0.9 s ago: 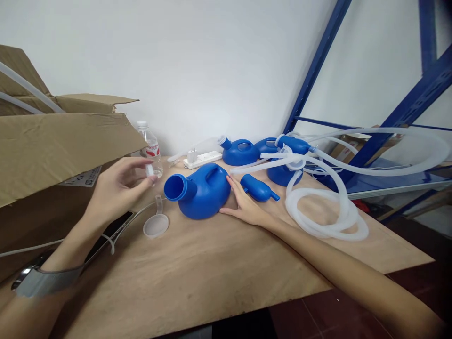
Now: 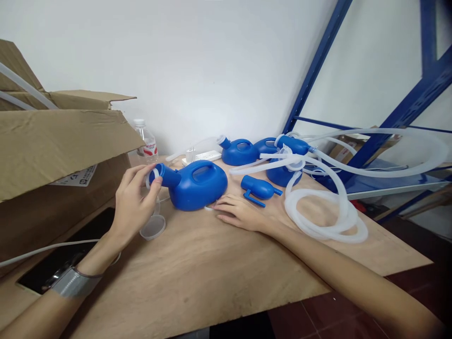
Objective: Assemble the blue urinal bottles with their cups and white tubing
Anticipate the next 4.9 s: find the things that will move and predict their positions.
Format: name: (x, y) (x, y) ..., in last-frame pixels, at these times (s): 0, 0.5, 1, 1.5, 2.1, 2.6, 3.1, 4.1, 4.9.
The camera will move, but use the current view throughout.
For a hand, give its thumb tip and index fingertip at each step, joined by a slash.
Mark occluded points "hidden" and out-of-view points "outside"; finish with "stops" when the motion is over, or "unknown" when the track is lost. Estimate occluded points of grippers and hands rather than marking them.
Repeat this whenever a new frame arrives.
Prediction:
blue urinal bottle with handle: (198, 186) (196, 188) (201, 197) (209, 201) stops
white plastic ring: (154, 176) (158, 176) (158, 178) (164, 179) (164, 179) (164, 180) (167, 182) (163, 183) (163, 183)
white plastic ring: (210, 207) (254, 224) stops
left hand: (158, 176)/(159, 165) (161, 178)/(162, 164) (161, 177)/(164, 166) (181, 188)/(170, 163) (175, 184)/(170, 163) (172, 182)/(168, 160) (175, 182)/(174, 165) (159, 177)/(174, 177) (155, 173)/(176, 176)
right hand: (218, 216)/(209, 210) (224, 197)/(224, 178) (224, 184)/(226, 176) (228, 191)/(228, 178) stops

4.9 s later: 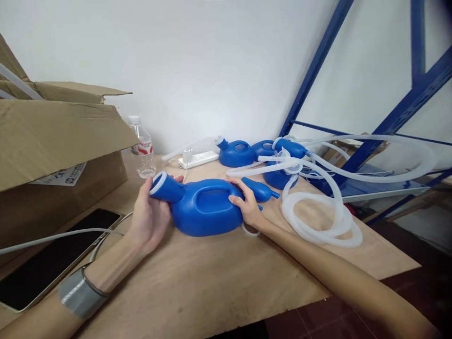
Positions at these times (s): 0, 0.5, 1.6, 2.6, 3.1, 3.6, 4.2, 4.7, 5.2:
blue urinal bottle with handle: (206, 207) (205, 207) (205, 209) (203, 182) (214, 177) stops
white plastic ring: (158, 184) (159, 183) (155, 186) (172, 172) (189, 173) stops
white plastic ring: (251, 229) (251, 229) (251, 229) (251, 229) (251, 229) (232, 214) (209, 197) (210, 205) (211, 207)
small blue cup with handle and nozzle: (260, 192) (260, 192) (260, 192) (250, 191) (246, 191) (248, 188) (237, 212) (234, 215) (233, 218)
left hand: (151, 173)/(172, 177) (162, 181)/(174, 180) (156, 175)/(169, 176) (166, 158)/(165, 161) (215, 199)/(219, 199) (257, 236)/(259, 234) (209, 197)/(211, 187) (215, 205)/(213, 191) (217, 212)/(212, 199)
right hand: (227, 195)/(224, 183) (228, 195)/(225, 183) (227, 197)/(225, 184) (241, 198)/(244, 180) (250, 188)/(238, 174) (251, 179)/(240, 178) (237, 190)/(226, 196) (231, 196)/(218, 203) (226, 200)/(215, 207)

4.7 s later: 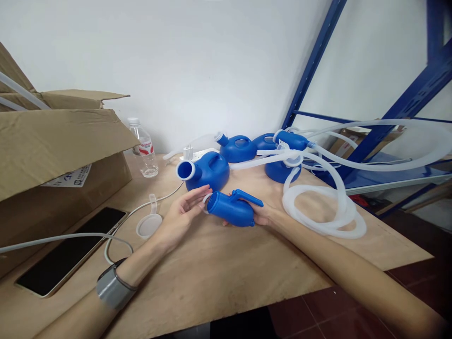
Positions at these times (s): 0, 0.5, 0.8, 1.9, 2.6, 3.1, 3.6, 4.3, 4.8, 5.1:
white plastic ring: (208, 201) (209, 202) (211, 200) (210, 208) (205, 203) (209, 208) (212, 201) (213, 204) (214, 194) (211, 192)
small blue cup with handle and nozzle: (232, 209) (232, 212) (233, 211) (235, 212) (227, 202) (230, 208) (229, 201) (230, 203) (230, 194) (228, 192)
translucent lid with strap: (149, 225) (149, 225) (149, 225) (149, 225) (149, 225) (149, 225) (149, 225) (149, 225) (161, 222) (188, 207)
left hand: (212, 200)/(211, 187) (215, 206)/(211, 194) (213, 204)/(212, 196) (219, 217)/(216, 198) (213, 210)/(208, 191) (215, 221)/(215, 195) (216, 216)/(210, 187) (210, 220)/(208, 196) (162, 232)/(172, 222) (188, 215)/(197, 195)
right hand: (229, 191)/(218, 198) (225, 195)/(215, 202) (227, 194)/(216, 200) (226, 190)/(218, 202) (220, 219)/(220, 186) (222, 221)/(220, 195) (226, 211)/(223, 192) (227, 213)/(222, 193) (228, 200)/(224, 180) (225, 199)/(224, 178)

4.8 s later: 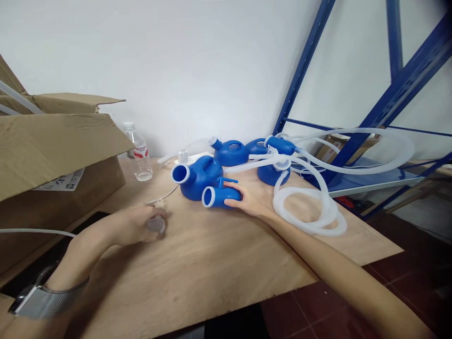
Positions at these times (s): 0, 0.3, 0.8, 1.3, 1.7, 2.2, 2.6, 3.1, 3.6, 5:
white plastic ring: (208, 197) (206, 195) (205, 197) (198, 213) (197, 210) (200, 208) (202, 206) (199, 208) (196, 221) (203, 236)
small blue cup with handle and nozzle: (223, 196) (221, 194) (219, 198) (214, 209) (215, 207) (216, 206) (218, 204) (215, 206) (211, 212) (212, 226)
translucent lid with strap: (156, 224) (183, 208) (195, 197) (194, 215) (194, 212) (201, 208) (204, 206) (202, 209) (198, 222) (204, 236)
left hand: (156, 235)/(167, 225) (183, 217)/(191, 197) (200, 210)/(188, 196) (186, 215)/(195, 195) (198, 205)/(190, 184) (207, 214)/(198, 190) (207, 218)/(203, 195) (205, 222)/(200, 199) (203, 199)/(201, 211) (206, 211)/(204, 218)
right hand: (221, 202)/(218, 183) (219, 202)/(218, 181) (215, 210)/(215, 184) (211, 223)/(208, 193) (211, 220)/(210, 191) (211, 220)/(211, 193) (212, 218)/(213, 190) (209, 220)/(209, 191) (207, 226)/(201, 196) (208, 212)/(213, 223)

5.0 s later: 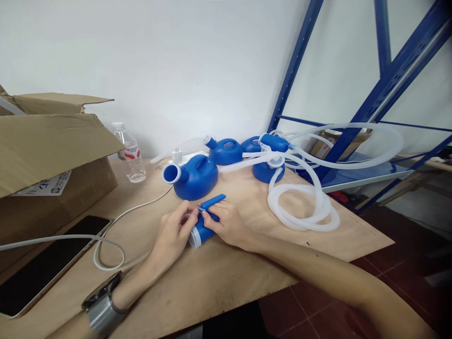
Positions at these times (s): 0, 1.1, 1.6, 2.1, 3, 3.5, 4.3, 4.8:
white plastic ring: (197, 236) (198, 240) (199, 235) (198, 236) (192, 213) (178, 210) (207, 206) (207, 206)
small blue cup with handle and nozzle: (206, 226) (202, 233) (205, 229) (203, 230) (208, 211) (184, 211) (203, 206) (203, 206)
translucent lid with strap: (194, 237) (195, 241) (197, 237) (196, 237) (189, 214) (176, 211) (204, 207) (204, 207)
coiled white tubing with cap: (303, 202) (303, 202) (303, 202) (303, 202) (303, 202) (303, 202) (302, 189) (293, 176)
left hand: (199, 211)/(197, 218) (198, 211)/(195, 219) (200, 210)/(201, 212) (198, 212)/(198, 217) (203, 217)/(197, 191) (193, 210)/(184, 190) (204, 233)/(206, 210) (187, 204)/(186, 182)
right hand: (201, 212)/(207, 223) (203, 211)/(212, 225) (203, 208)/(212, 222) (203, 211)/(211, 223) (205, 200)/(201, 201) (252, 158)/(256, 142) (307, 161)/(309, 147) (272, 141)/(263, 128)

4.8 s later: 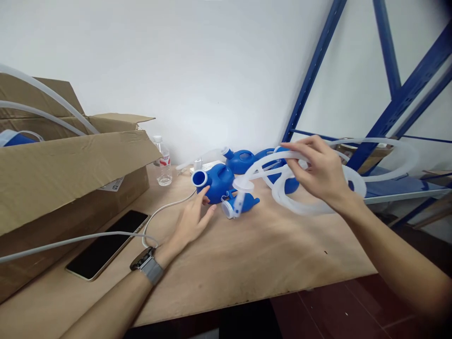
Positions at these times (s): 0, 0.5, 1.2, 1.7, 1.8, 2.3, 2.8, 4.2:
white plastic ring: (229, 209) (229, 209) (231, 208) (232, 206) (232, 207) (236, 208) (241, 209) (241, 209)
translucent lid with strap: (227, 210) (227, 210) (229, 208) (232, 207) (231, 207) (241, 206) stops
coiled white tubing with cap: (311, 184) (295, 191) (260, 251) (264, 242) (259, 241) (249, 241) (252, 225) (247, 220)
left hand: (212, 205)/(210, 187) (205, 199)/(206, 193) (209, 205)/(206, 197) (195, 183)/(189, 174) (192, 181)/(187, 175) (189, 178)/(182, 170) (187, 190)/(189, 178) (194, 183)/(193, 172)
right hand: (290, 155)/(282, 144) (242, 182)/(223, 176) (217, 238)/(207, 212) (241, 194)/(239, 193) (243, 194)/(240, 191) (230, 190)/(228, 175) (216, 182)/(223, 164) (218, 189)/(221, 164)

